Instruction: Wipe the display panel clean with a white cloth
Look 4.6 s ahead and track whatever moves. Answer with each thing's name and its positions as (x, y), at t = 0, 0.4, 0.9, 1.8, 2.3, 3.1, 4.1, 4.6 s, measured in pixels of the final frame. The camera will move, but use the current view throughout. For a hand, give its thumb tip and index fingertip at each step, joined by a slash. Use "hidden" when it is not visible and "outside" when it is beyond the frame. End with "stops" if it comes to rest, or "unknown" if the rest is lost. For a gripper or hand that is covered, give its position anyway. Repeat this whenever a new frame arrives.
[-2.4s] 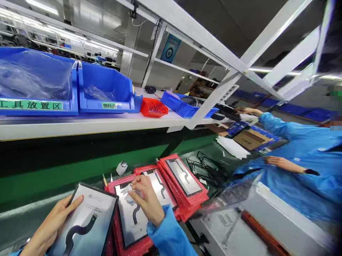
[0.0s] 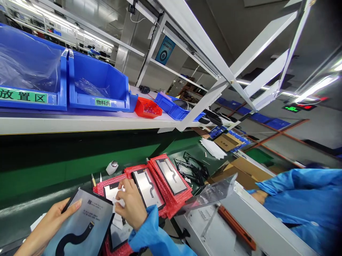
display panel with flex cable: (80, 231) (78, 232) (82, 231) (77, 234) (75, 234) (66, 239) (70, 237) (71, 236)
white cloth: (119, 209) (116, 208) (104, 196) (111, 202) (102, 192) (118, 209) (93, 232) (93, 234)
left hand: (84, 204)/(90, 200) (83, 202)/(88, 198) (84, 200)/(89, 196) (77, 201)/(83, 196) (78, 201)/(83, 195) (68, 205)/(72, 199) (84, 184)/(89, 183) (88, 188)/(91, 189)
right hand: (117, 202)/(115, 201) (113, 199)/(112, 199) (107, 197)/(106, 195) (109, 196)/(108, 196) (105, 195)/(103, 194) (117, 194)/(117, 198) (91, 226)/(96, 230) (90, 228)/(95, 233)

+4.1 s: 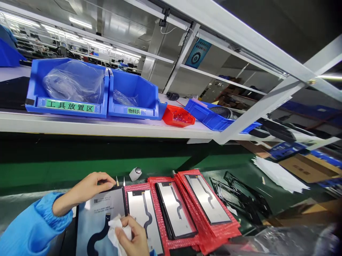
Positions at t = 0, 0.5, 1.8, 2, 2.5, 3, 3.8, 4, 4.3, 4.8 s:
display panel with flex cable: (100, 229) (100, 229) (100, 232) (99, 232) (103, 232) (107, 243) (111, 246) (111, 247) (111, 248) (114, 250)
white cloth: (119, 233) (118, 235) (117, 239) (117, 239) (126, 239) (133, 198) (140, 198) (137, 197) (142, 198) (136, 203)
left hand: (114, 184)/(117, 184) (116, 188)/(118, 190) (115, 190)/(117, 191) (116, 189)/(117, 191) (115, 201)/(112, 198) (123, 207)/(124, 203) (126, 209)/(123, 204) (128, 210)/(127, 206) (127, 211)/(125, 206) (130, 212)/(132, 207)
right hand: (117, 226)/(121, 232) (116, 228)/(120, 235) (117, 233)/(121, 239) (117, 232)/(121, 237) (128, 226)/(130, 231) (136, 195)/(132, 199) (143, 198)/(137, 200) (139, 199)/(135, 202) (144, 202)/(139, 204) (137, 202)/(139, 202)

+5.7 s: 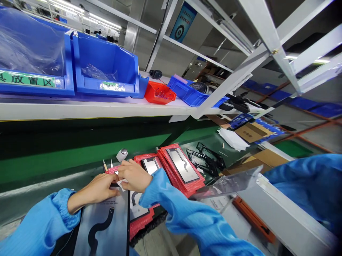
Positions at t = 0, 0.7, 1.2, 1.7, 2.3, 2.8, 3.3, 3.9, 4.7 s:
display panel with flex cable: (105, 226) (105, 222) (102, 218) (101, 215) (97, 219) (95, 220) (96, 228) (94, 232) (90, 234)
white cloth: (121, 183) (132, 192) (132, 194) (126, 189) (122, 211) (122, 220) (121, 214) (118, 196) (113, 196)
left hand: (118, 191)/(119, 187) (120, 191)/(117, 188) (115, 187)/(112, 185) (114, 187)/(114, 184) (112, 188)/(108, 186) (110, 187)/(106, 186) (111, 189)/(105, 187) (109, 189)/(104, 187) (103, 189)/(98, 188)
right hand: (123, 182)/(124, 182) (130, 187)/(131, 187) (130, 184)/(133, 186) (126, 181)/(129, 185) (123, 196)/(128, 199) (122, 206)/(126, 210) (120, 204)/(125, 208) (116, 191)/(121, 194) (111, 193)/(116, 194)

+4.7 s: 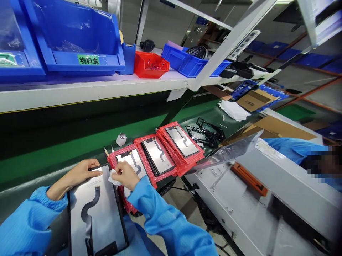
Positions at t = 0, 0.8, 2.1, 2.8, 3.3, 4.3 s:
white cloth: (115, 178) (120, 184) (116, 186) (124, 182) (125, 183) (116, 185)
right hand: (113, 175)/(117, 176) (116, 180)/(120, 180) (115, 182)/(119, 182) (126, 173)/(127, 175) (127, 173)/(126, 172) (120, 184)/(114, 183)

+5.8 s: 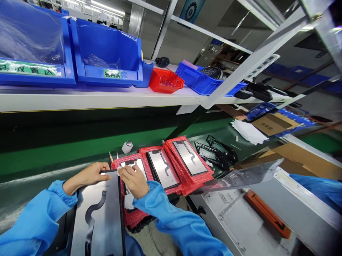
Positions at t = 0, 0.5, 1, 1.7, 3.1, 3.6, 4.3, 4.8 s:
white cloth: (127, 191) (120, 194) (122, 200) (122, 198) (126, 205) (125, 202) (123, 199) (125, 202)
right hand: (122, 175)/(118, 171) (121, 197)/(118, 192) (125, 202)/(120, 202) (125, 200)/(120, 200) (121, 202)/(122, 202) (123, 200)/(124, 197) (125, 198)/(123, 197) (124, 202)/(124, 200)

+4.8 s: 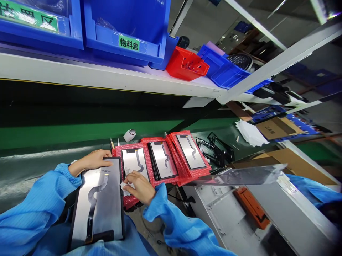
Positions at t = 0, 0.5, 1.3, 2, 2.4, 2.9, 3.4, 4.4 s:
right hand: (124, 187)/(125, 186) (122, 187)/(123, 186) (122, 190)/(119, 187) (127, 184)/(124, 183) (122, 185)/(124, 185) (119, 181)/(122, 184) (135, 173)/(132, 174) (123, 189)/(120, 187)

